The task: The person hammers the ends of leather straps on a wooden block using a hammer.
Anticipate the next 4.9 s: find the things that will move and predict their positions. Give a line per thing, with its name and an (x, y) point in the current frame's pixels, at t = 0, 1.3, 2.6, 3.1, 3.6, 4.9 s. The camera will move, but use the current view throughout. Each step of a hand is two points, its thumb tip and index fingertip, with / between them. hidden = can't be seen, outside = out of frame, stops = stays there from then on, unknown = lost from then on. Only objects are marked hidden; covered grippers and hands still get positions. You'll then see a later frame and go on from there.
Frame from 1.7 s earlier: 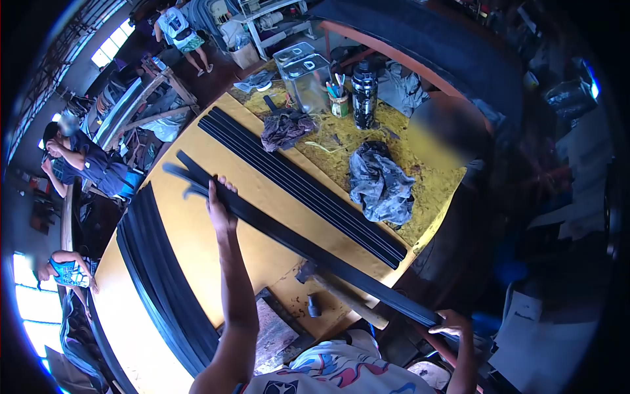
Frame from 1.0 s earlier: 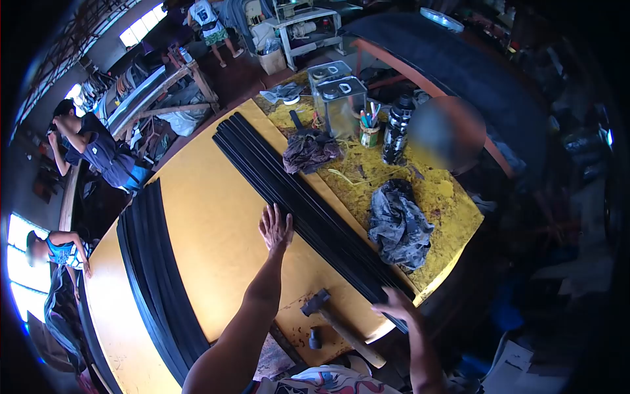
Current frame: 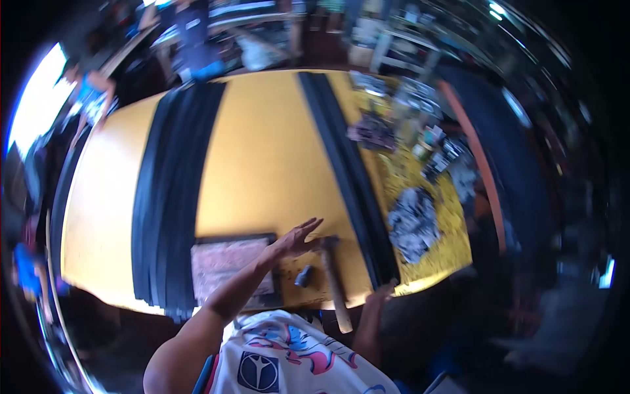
left hand: (321, 242)/(319, 218) (207, 283)/(207, 272) (159, 263)/(153, 257) (157, 258)/(156, 255) (154, 253)/(159, 254) (153, 252)/(161, 246)
right hand: (371, 295)/(382, 292) (258, 290)/(256, 282) (157, 252)/(162, 239) (157, 243)/(167, 236) (157, 240)/(171, 235) (150, 233)/(161, 233)

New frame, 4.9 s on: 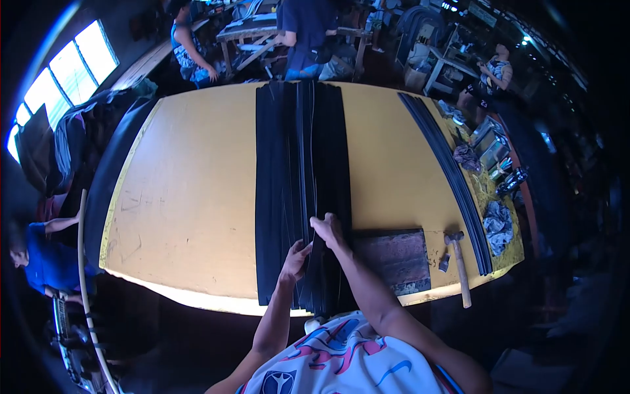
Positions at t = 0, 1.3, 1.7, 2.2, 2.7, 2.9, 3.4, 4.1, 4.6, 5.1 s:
bunch of black leather straps: (309, 187) (305, 190) (306, 190) (314, 189) (338, 185) (366, 209) (414, 253) (414, 207) (410, 209) (404, 211)
left hand: (311, 243)/(309, 238) (311, 242)/(309, 238) (306, 239)/(311, 238) (304, 239)/(309, 238) (324, 182)/(348, 185) (337, 181)/(358, 176) (344, 163)/(366, 160) (381, 109)/(373, 118) (399, 268)/(391, 265) (414, 266)/(418, 272)
right hand: (313, 221)/(320, 222) (315, 226)/(327, 229) (308, 227)/(324, 225) (312, 219)/(322, 216) (354, 235)/(356, 222) (404, 285)/(404, 263) (459, 363)/(456, 352) (427, 338)/(427, 331) (412, 281)/(410, 273) (430, 273)/(428, 269)

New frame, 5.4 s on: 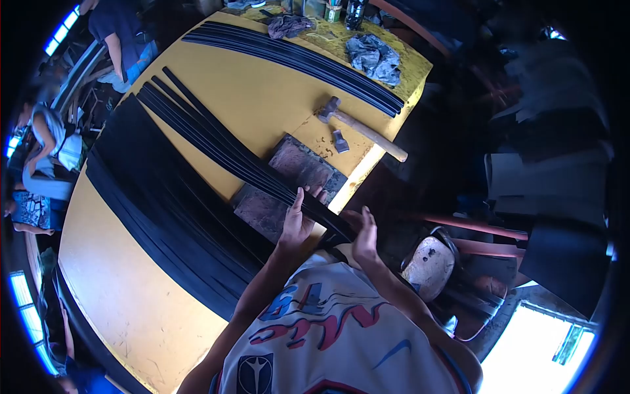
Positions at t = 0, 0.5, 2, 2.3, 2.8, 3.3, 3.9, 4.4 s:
bunch of black leather straps: (231, 156) (219, 145) (207, 140) (209, 140) (211, 141) stops
left hand: (297, 191)/(309, 189) (285, 191)/(289, 190) (239, 169)/(240, 173) (231, 169)/(233, 177) (223, 175)/(228, 183) (254, 178)/(229, 173) (303, 180)/(277, 161) (302, 180)/(273, 163)
right hand: (365, 206)/(349, 210) (298, 215)/(297, 205) (261, 172)/(256, 159) (260, 168)/(257, 160) (270, 160)/(269, 153) (283, 156)/(281, 142) stops

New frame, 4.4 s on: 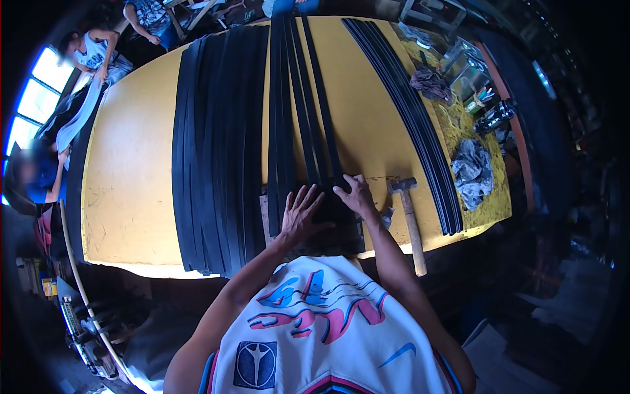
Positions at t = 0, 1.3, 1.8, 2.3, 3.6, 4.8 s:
wooden-handled hammer: (412, 223) (412, 223) (412, 223) (412, 223) (412, 223) (381, 258)
small metal punch: (387, 218) (387, 218) (387, 218) (387, 218) (367, 221) (256, 212)
left hand: (331, 225)/(322, 192) (293, 232)/(287, 200) (291, 237)/(283, 200) (277, 242)/(260, 212) (365, 234)/(368, 218) (265, 224)/(266, 221)
right hand: (335, 189)/(346, 175) (307, 229)/(302, 206) (353, 224)/(364, 203) (325, 227)/(331, 206) (373, 222)/(376, 216) (371, 241)/(376, 250)

